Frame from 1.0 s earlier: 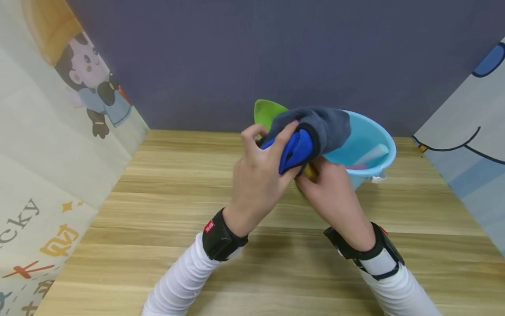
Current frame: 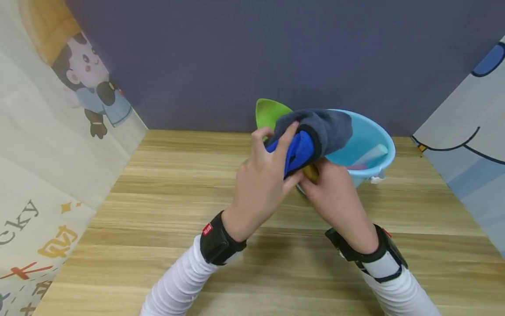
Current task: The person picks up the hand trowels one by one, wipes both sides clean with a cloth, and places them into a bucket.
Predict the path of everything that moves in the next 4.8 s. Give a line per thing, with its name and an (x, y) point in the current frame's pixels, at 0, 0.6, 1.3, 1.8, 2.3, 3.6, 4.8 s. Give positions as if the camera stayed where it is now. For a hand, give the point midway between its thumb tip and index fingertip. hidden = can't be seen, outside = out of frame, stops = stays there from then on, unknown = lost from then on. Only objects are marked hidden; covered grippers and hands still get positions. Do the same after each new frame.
gray and blue cloth: (310, 137) (306, 135) (304, 134) (301, 132) (296, 130) (272, 115) (267, 112)
left hand: (305, 148) (301, 147) (299, 144) (295, 142) (291, 139) (265, 124) (260, 122)
right hand: (302, 164) (301, 163) (301, 161) (301, 162) (298, 164) (296, 173) (293, 173)

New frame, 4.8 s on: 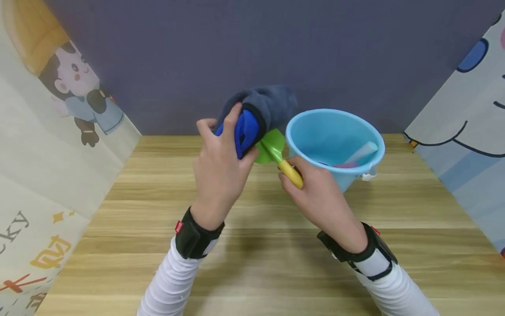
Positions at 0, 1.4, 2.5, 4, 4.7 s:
gray and blue cloth: (256, 114) (291, 135) (291, 133) (273, 122) (259, 114)
left hand: (250, 125) (285, 145) (285, 144) (265, 132) (250, 125)
right hand: (284, 173) (292, 164) (292, 163) (287, 173) (286, 175)

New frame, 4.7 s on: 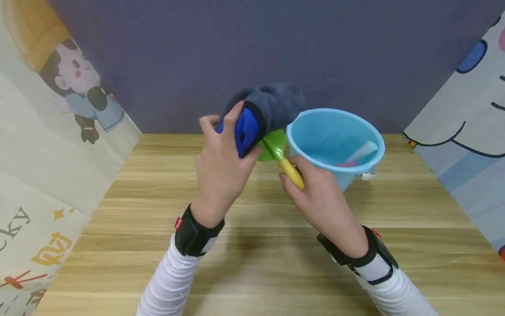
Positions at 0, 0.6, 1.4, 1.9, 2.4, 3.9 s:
gray and blue cloth: (260, 112) (252, 108) (255, 106) (307, 143) (308, 144) (290, 131)
green trowel with yellow handle: (276, 151) (274, 150) (278, 148) (282, 139) (282, 140) (278, 146)
left hand: (251, 123) (243, 120) (245, 122) (291, 149) (296, 152) (280, 140)
right hand: (286, 173) (285, 172) (289, 167) (296, 162) (297, 163) (290, 162)

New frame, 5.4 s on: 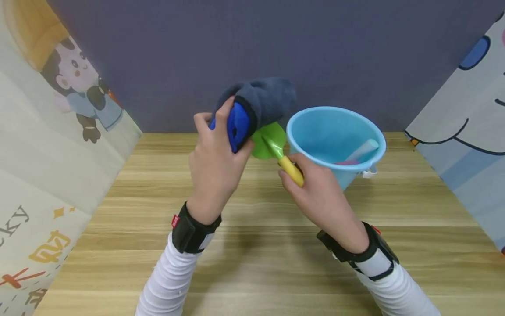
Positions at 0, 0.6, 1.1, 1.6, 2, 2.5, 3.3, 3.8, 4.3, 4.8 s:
gray and blue cloth: (252, 106) (234, 97) (235, 96) (289, 133) (291, 132) (285, 129) (256, 110) (238, 102) stops
green trowel with yellow handle: (275, 150) (275, 145) (275, 145) (280, 145) (280, 144) (279, 146) (275, 151) (275, 150) (273, 152) (324, 135)
left hand: (242, 118) (224, 111) (226, 112) (278, 140) (280, 142) (275, 139) (244, 122) (227, 114) stops
right hand: (285, 170) (287, 166) (290, 161) (299, 162) (299, 163) (296, 161) (292, 167) (292, 167) (291, 169) (338, 144)

